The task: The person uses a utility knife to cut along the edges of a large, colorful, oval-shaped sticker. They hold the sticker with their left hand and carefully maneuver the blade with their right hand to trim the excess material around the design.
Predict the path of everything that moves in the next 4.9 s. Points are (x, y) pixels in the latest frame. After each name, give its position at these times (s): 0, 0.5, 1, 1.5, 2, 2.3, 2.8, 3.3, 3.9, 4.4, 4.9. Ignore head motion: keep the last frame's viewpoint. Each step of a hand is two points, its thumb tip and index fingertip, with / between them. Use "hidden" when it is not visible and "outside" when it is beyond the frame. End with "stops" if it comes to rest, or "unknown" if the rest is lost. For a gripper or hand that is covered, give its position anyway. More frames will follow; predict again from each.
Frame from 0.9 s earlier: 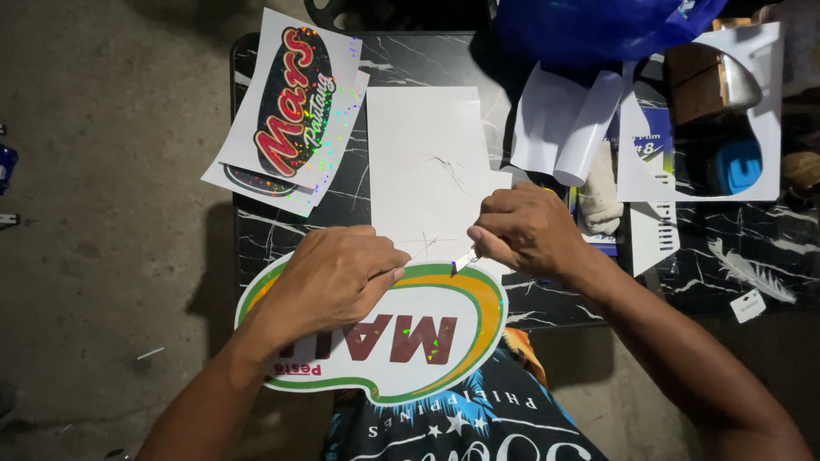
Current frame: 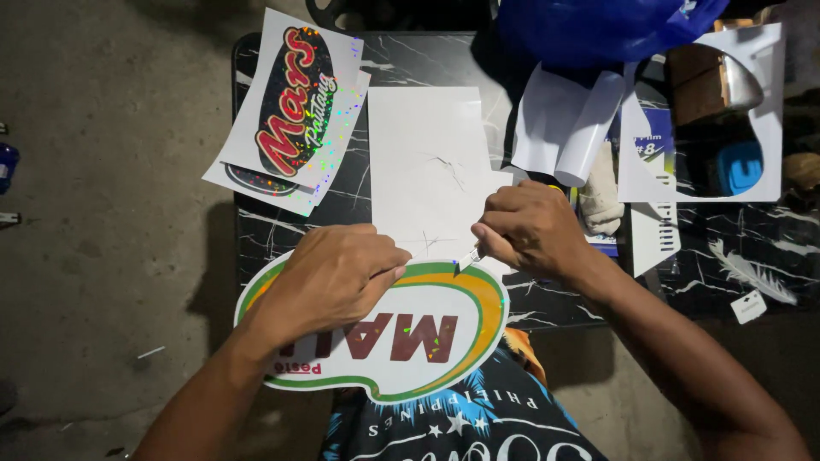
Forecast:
small metal utility knife: (474, 255) (474, 257) (476, 260) (477, 262) (480, 264) (481, 265) (482, 265) (485, 269) (488, 270) (490, 273) (492, 277)
left hand: (399, 274)/(403, 264) (399, 275)/(401, 266) (400, 276)/(402, 267) (399, 276)/(403, 267) (397, 277)/(400, 269) (395, 277)/(400, 268) (393, 276)/(396, 268) (390, 274)/(394, 266) (388, 272)/(391, 265) stops
right hand: (477, 229)/(490, 242) (478, 233)/(492, 247) (481, 235)/(495, 248) (484, 238)/(495, 252) (488, 240)/(501, 252) (488, 239)/(500, 254) (490, 242)/(503, 253) (493, 244)/(505, 258) (498, 244)/(507, 262) (500, 249)/(508, 267) (503, 251)/(511, 271)

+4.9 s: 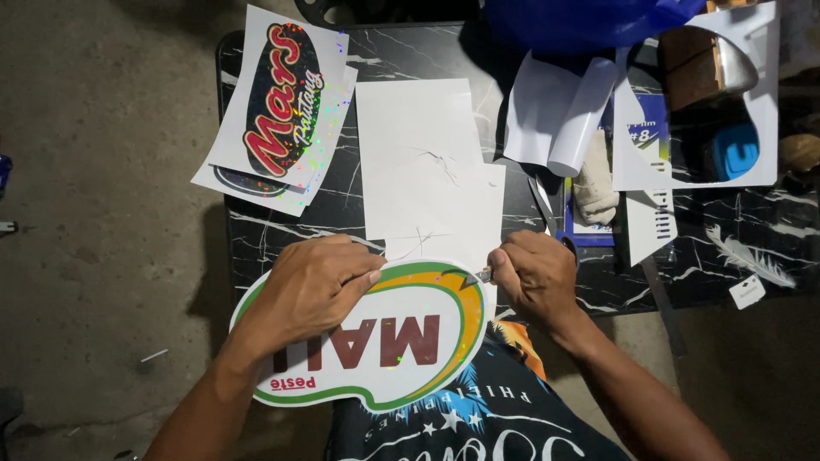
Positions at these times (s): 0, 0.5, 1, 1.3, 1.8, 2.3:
oval green and yellow MALI sticker: (357, 334) (357, 335) (353, 326) (374, 300) (375, 312) (374, 312)
small metal utility knife: (483, 275) (484, 277) (478, 260) (472, 193) (463, 205) (460, 199)
left hand: (374, 274)/(375, 267) (373, 274)/(374, 268) (370, 260)/(368, 256) (364, 221)/(363, 222) (372, 247)/(366, 245) (373, 252)/(364, 252)
right hand: (494, 249)/(503, 269) (495, 255)/(504, 277) (487, 245)/(494, 254) (476, 184)/(486, 186) (463, 189)/(473, 199) (458, 181)/(471, 190)

